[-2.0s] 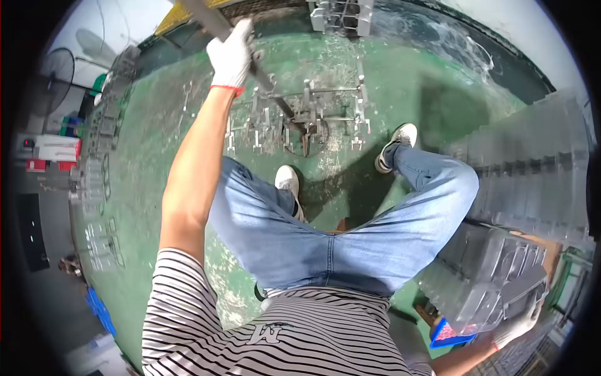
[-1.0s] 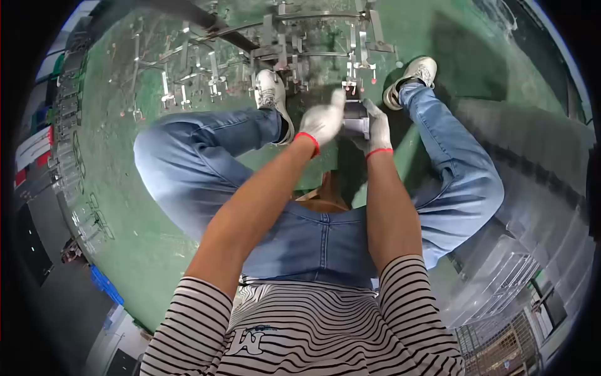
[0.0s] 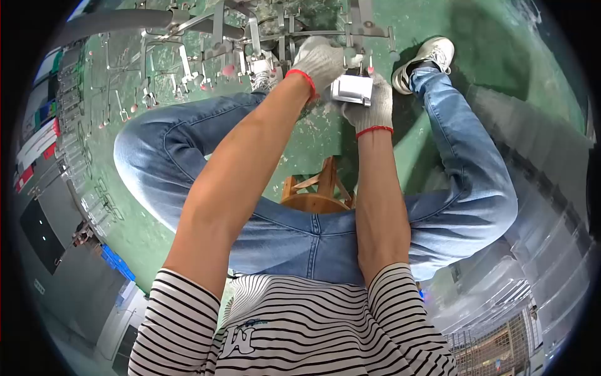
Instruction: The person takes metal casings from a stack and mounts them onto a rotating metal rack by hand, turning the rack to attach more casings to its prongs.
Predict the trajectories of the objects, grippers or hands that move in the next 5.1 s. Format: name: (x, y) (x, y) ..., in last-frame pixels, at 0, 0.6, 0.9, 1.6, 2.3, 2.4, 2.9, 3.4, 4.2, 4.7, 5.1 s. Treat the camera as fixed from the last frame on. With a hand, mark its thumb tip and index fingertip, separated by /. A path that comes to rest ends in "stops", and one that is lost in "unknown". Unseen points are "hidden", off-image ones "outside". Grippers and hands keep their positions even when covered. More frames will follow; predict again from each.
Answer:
metal rack with pole and prongs: (239, 36) (229, 40) (227, 32) stops
silver metal casing: hidden hidden hidden (463, 292) (360, 111) (360, 111) (363, 113) (377, 74) stops
silver metal casing: hidden hidden hidden hidden hidden hidden hidden hidden (479, 324) (407, 316) (274, 258)
left hand: (345, 58)/(345, 63) (342, 61)/(333, 60) (347, 58)/(342, 62) (452, 276)/(467, 225) (385, 22)/(372, 36) (384, 24)/(368, 37) (383, 28)/(362, 35) (383, 25)/(368, 38) (363, 267)/(364, 237) (359, 357)/(363, 272) (261, 240)/(244, 214)
right hand: (369, 68)/(355, 62) (381, 84)/(375, 86) (506, 319)/(515, 321) (451, 309)/(457, 300) (395, 70)/(359, 63) (396, 67)/(358, 62) (403, 61)/(372, 56) (403, 53)/(374, 32) (469, 320)/(468, 318) (425, 340)/(439, 333) (260, 277)/(277, 257)

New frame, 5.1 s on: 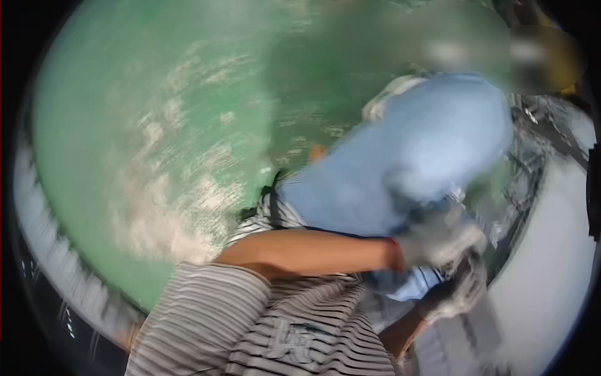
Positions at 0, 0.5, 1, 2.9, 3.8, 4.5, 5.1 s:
silver metal casing: (455, 258) (468, 234) (451, 198) (470, 170) stops
silver metal casing: hidden hidden hidden hidden (440, 322) (488, 189) (502, 194)
left hand: (466, 248)/(469, 230) (462, 245)/(464, 216) (469, 179)/(473, 169) (457, 126)/(444, 116) (466, 271)/(453, 262) (524, 182)/(505, 171) (514, 183)/(507, 177)
right hand: (471, 269)/(476, 263) (474, 253)/(481, 243) (465, 186)/(455, 175) (470, 245)/(471, 241) (424, 333)/(429, 332) (494, 186)/(494, 172) (504, 189)/(504, 174)

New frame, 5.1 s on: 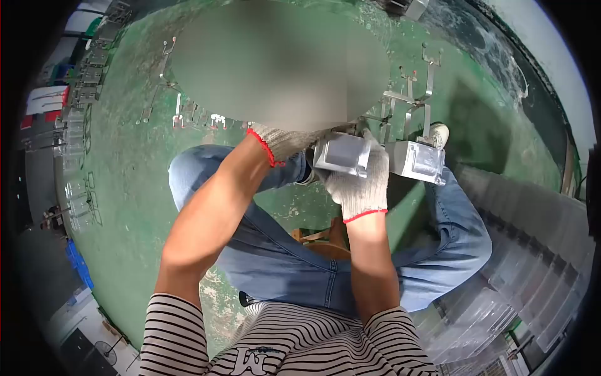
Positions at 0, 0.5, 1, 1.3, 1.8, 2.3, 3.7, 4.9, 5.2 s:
metal rack with pole and prongs: (390, 103) (427, 108) (237, 129) (247, 138) (308, 87) stops
silver metal casing: (342, 154) (375, 134) stops
silver metal casing: hidden hidden (494, 325) (512, 351) (339, 225) (312, 165) (304, 141) stops
silver metal casing: hidden hidden hidden hidden hidden hidden hidden (350, 236) (303, 175)
left hand: (349, 119)/(339, 126) (235, 8)/outside outside outside (340, 193)/(353, 197) (306, 132)/(300, 138) (296, 117)/(302, 119) (336, 222)/(348, 211) (283, 163)/(291, 171)
right hand: (366, 129)/(347, 121) (417, 236)/(416, 222) (495, 322)/(495, 322) (506, 352)/(507, 351) (363, 222)/(368, 209) (326, 141)/(310, 145) (453, 261)/(468, 249) (377, 217)/(379, 200) (332, 143)/(311, 145)

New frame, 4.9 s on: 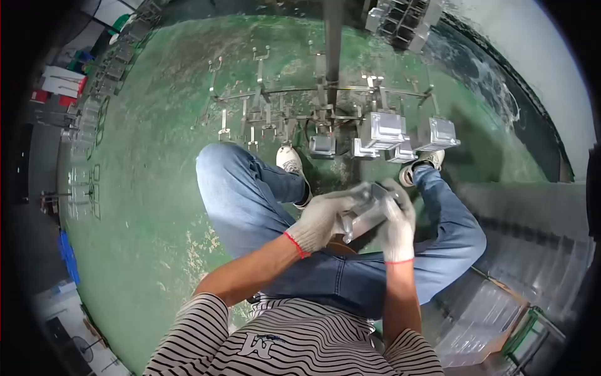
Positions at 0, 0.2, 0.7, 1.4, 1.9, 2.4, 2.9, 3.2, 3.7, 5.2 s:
silver metal casing: (364, 211) (327, 162) (325, 145) (323, 129) stops
silver metal casing: hidden hidden hidden hidden (508, 320) (473, 281) (284, 174) (285, 162) (282, 152) (279, 145)
clear plastic tray: (479, 320) (479, 320) (479, 320) (479, 320) (479, 320) (479, 320) hidden hidden hidden outside
left hand: (353, 200)/(361, 196) (312, 149)/(314, 161) (328, 107)/(323, 114) (282, 133)/(291, 135) (325, 172)/(331, 188) (408, 242)/(415, 217) (261, 143)/(276, 154) (275, 146)/(280, 142) (276, 142)/(284, 139) (312, 173)/(300, 173)
right hand: (387, 197)/(387, 184) (349, 141)/(331, 143) (345, 121)/(328, 119) (461, 239)/(464, 228) (509, 318)/(508, 320) (464, 291)/(470, 284) (299, 154)/(287, 158) (298, 147)/(285, 149) (294, 140)/(284, 139) outside

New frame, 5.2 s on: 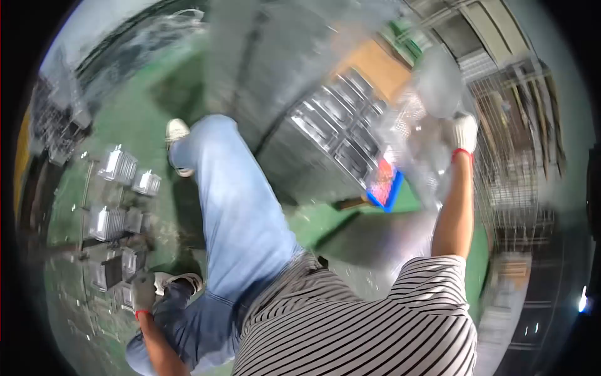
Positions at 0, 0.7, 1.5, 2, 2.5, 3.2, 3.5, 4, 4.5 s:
clear plastic tray: (421, 141) (427, 267) (420, 265) hidden hidden hidden hidden hidden hidden
silver metal casing: (357, 158) (357, 158) (357, 158) (371, 149) (162, 288) (132, 303) (127, 313) (117, 315) (113, 311)
left hand: (150, 275)/(151, 283) (160, 269)/(158, 279) (158, 269)/(159, 280) (163, 279)/(164, 281) (147, 296)/(147, 281) (94, 314)/(99, 309) (103, 315)/(97, 306) (103, 313)/(101, 311) (94, 308)/(97, 311)
right hand: (443, 120)/(449, 122) (428, 261)/(436, 262) (452, 221)/(459, 223) (377, 147)/(379, 139) (147, 278)/(141, 276) (112, 283)/(117, 300) (110, 292)/(111, 307) (103, 295)/(102, 306) (99, 290)/(101, 302)

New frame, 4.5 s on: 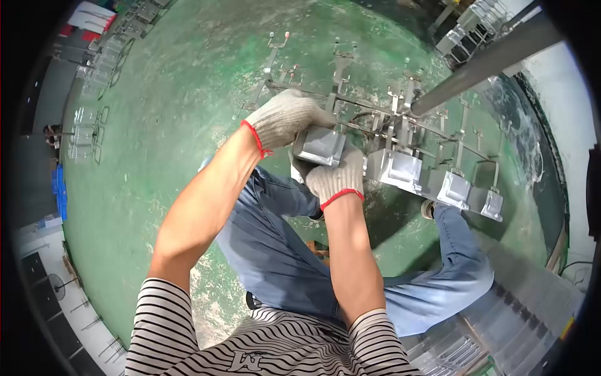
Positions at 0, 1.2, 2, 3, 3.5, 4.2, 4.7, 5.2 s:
metal rack with pole and prongs: (404, 115) (388, 112) (405, 121) stops
silver metal casing: (320, 146) (348, 174) stops
silver metal casing: hidden (449, 346) (334, 237) (306, 181) (303, 179) (297, 168) stops
left hand: (332, 119)/(327, 123) (510, 8)/(503, 17) (333, 245)/(333, 218) (291, 160)/(298, 158) (293, 154)/(300, 154) (284, 156)/(294, 149) (294, 177)/(301, 157) (297, 180)/(301, 164)
right hand: (349, 128)/(327, 119) (457, 346)/(455, 349) (352, 234)/(350, 234) (315, 161)/(302, 161) (315, 162)/(301, 160) (327, 175)/(312, 179) (460, 339)/(466, 333) (456, 361)/(456, 362)

